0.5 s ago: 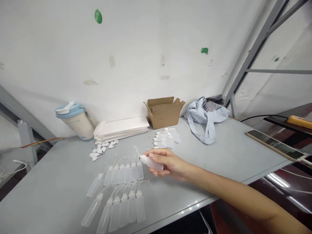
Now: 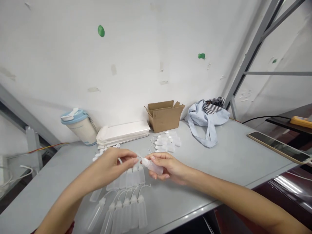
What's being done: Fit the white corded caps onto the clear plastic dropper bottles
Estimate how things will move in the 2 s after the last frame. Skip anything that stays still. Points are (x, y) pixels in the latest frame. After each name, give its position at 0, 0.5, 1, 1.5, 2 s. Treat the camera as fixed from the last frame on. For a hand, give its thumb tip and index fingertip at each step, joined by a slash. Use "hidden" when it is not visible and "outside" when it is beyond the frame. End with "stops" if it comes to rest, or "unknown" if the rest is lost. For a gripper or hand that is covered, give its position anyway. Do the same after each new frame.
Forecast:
clear dropper bottle with white corded cap: (153, 166) (151, 170) (151, 169) (152, 171) (148, 161)
left hand: (138, 161)/(137, 167) (143, 164)/(144, 171) (144, 166)/(146, 167) (147, 169)/(148, 176) (143, 158)/(142, 167)
right hand: (149, 156)/(141, 165) (146, 160)/(145, 167) (146, 158)/(145, 163) (146, 157)/(147, 166) (145, 164)/(150, 161)

